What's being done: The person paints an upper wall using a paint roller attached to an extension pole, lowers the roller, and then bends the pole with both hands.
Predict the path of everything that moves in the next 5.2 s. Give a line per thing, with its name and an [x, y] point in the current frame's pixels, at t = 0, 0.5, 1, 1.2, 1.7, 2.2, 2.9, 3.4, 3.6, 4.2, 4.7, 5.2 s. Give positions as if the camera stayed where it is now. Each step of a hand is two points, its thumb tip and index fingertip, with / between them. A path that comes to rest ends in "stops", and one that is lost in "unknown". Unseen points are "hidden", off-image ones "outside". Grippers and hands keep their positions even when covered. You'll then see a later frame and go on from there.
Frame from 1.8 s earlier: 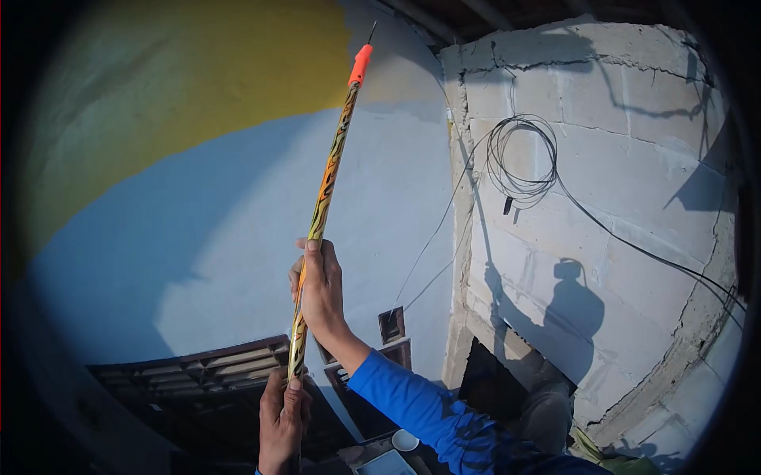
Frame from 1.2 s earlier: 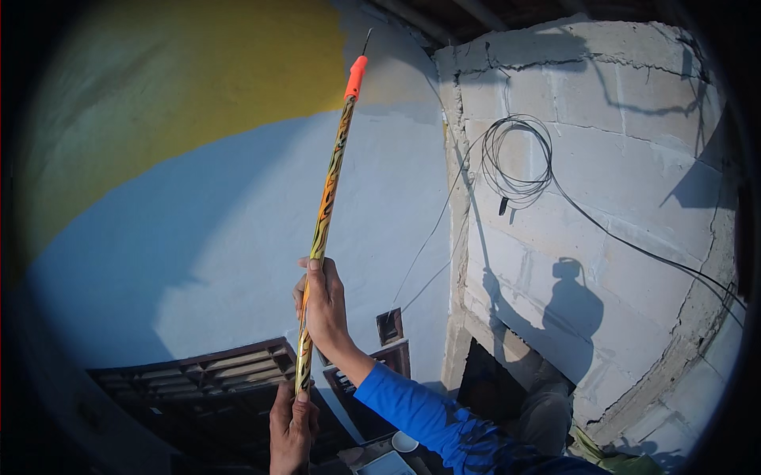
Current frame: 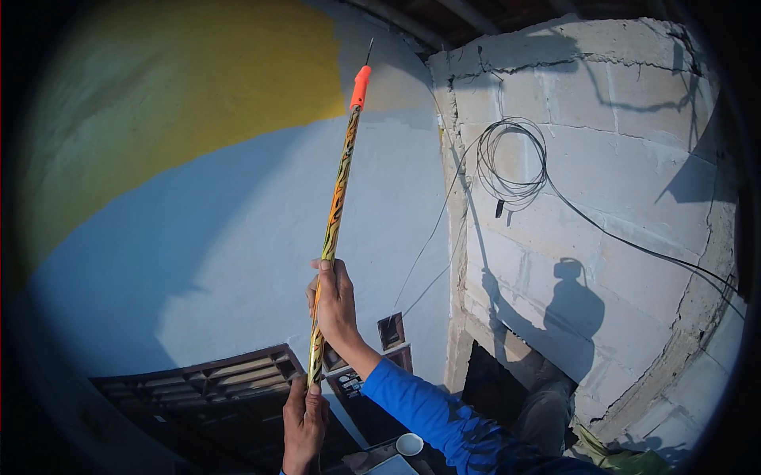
paint roller on patterned extension pole: [342, 173] [351, 173] [354, 187] [356, 183] [358, 178] [360, 180] [350, 213] [350, 179] [345, 190] [337, 175] [322, 183] [303, 186]
left hand: [315, 385]/[323, 387] [324, 385]/[331, 384] [331, 395]/[337, 394] [331, 390]/[337, 388] [328, 383]/[335, 386] [332, 385]/[338, 383] [334, 425]/[337, 419] [324, 386]/[329, 386] [320, 410]/[326, 404] [312, 387]/[320, 388] [294, 395]/[304, 395] [284, 413]/[288, 400]
right hand: [327, 260]/[312, 268] [336, 260]/[320, 270] [341, 277]/[325, 285] [343, 270]/[327, 279] [342, 263]/[328, 272] [347, 265]/[331, 274] [337, 316]/[324, 322] [336, 263]/[321, 273] [331, 286]/[316, 296] [321, 263]/[308, 274] [304, 271]/[294, 283] [285, 281]/[279, 295]

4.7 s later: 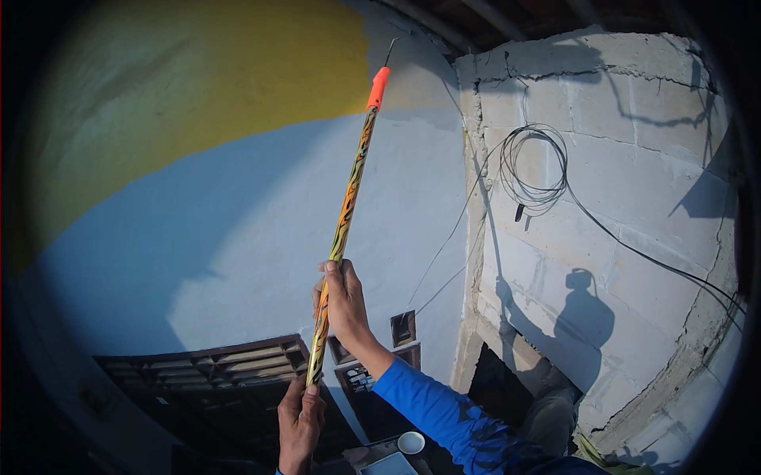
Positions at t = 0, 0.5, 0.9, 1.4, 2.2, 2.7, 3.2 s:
paint roller on patterned extension pole: [356, 176] [337, 177] [339, 163] [324, 163] [337, 333] [314, 373] [296, 366]
left hand: [312, 382]/[321, 383] [300, 399]/[306, 387] [297, 381]/[307, 385] [284, 376]/[292, 374] [341, 460]/[339, 461] outside [339, 470]/[336, 467]
right hand: [333, 260]/[321, 272] [313, 269]/[306, 282] [313, 252]/[305, 265] [296, 248]/[291, 264] [323, 430]/[323, 425] [332, 473]/[336, 469] [383, 436]/[380, 431]

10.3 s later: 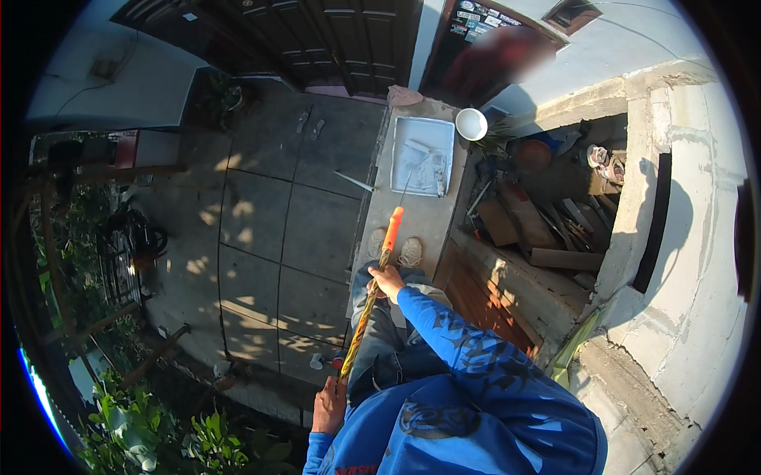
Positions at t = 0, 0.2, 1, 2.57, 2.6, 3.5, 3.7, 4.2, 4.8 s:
paint roller on patterned extension pole: [380, 268] [369, 290] [369, 297] [375, 279] [375, 280] [374, 290] [382, 271] [372, 293] [372, 292]
left hand: [346, 385]/[341, 387] [333, 404]/[329, 409] [335, 412]/[334, 411] [337, 396]/[334, 398] [337, 399]/[334, 401] [336, 406]/[333, 408] [346, 392]/[343, 392] [335, 409]/[333, 411] [334, 407]/[331, 410]
right hand: [368, 267]/[371, 275] [357, 291]/[361, 296] [358, 296]/[360, 302] [364, 278]/[367, 284] [363, 281]/[366, 287] [362, 292]/[365, 298] [372, 272]/[374, 279] [362, 293]/[363, 300] [362, 292]/[362, 300]

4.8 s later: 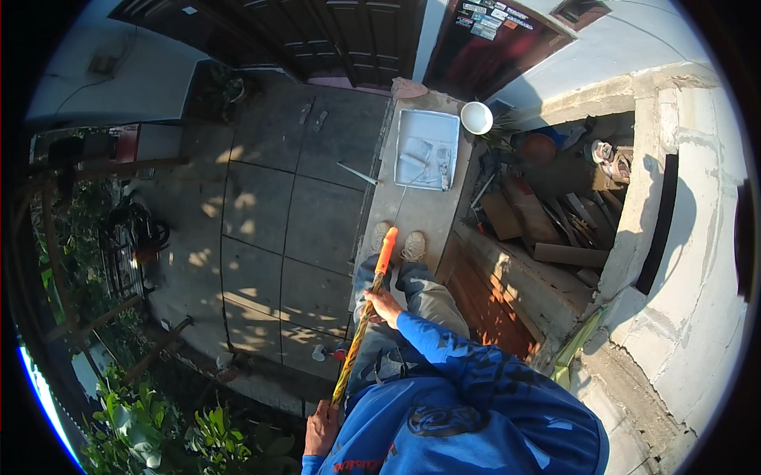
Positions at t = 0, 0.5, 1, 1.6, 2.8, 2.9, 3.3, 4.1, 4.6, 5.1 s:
paint roller on patterned extension pole: [375, 289] [383, 269] [387, 261] [386, 266] outside outside hidden hidden hidden hidden
left hand: [335, 404]/[333, 406] [342, 389]/[338, 391] [348, 383]/[343, 384] [348, 388]/[343, 388] [345, 322]/[348, 312] [345, 319]/[352, 309] [323, 333]/[345, 317] [302, 315]/[320, 297] [260, 296]/[283, 287] [89, 245]/[122, 242]
right hand: [364, 288]/[365, 296] [372, 269]/[374, 278] [376, 260]/[377, 269] [375, 266]/[377, 275] [379, 203]/[378, 174] [372, 242]/[362, 193] [269, 366]/[268, 281] [226, 342]/[233, 243] [148, 297]/[169, 224] unknown

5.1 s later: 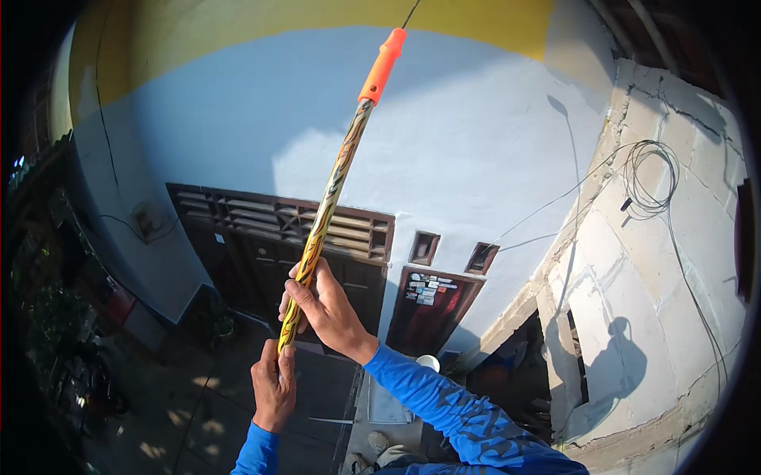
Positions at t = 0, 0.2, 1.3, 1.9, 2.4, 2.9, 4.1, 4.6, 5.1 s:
paint roller on patterned extension pole: [346, 154] [350, 61] outside outside outside hidden hidden hidden hidden
left hand: [286, 347]/[286, 357] [259, 329]/[255, 333] [95, 155]/[92, 187] [71, 112]/[66, 134] [62, 96]/[59, 108] unknown
right hand: [289, 283]/[292, 275] [289, 156]/[294, 162] outside outside outside unknown

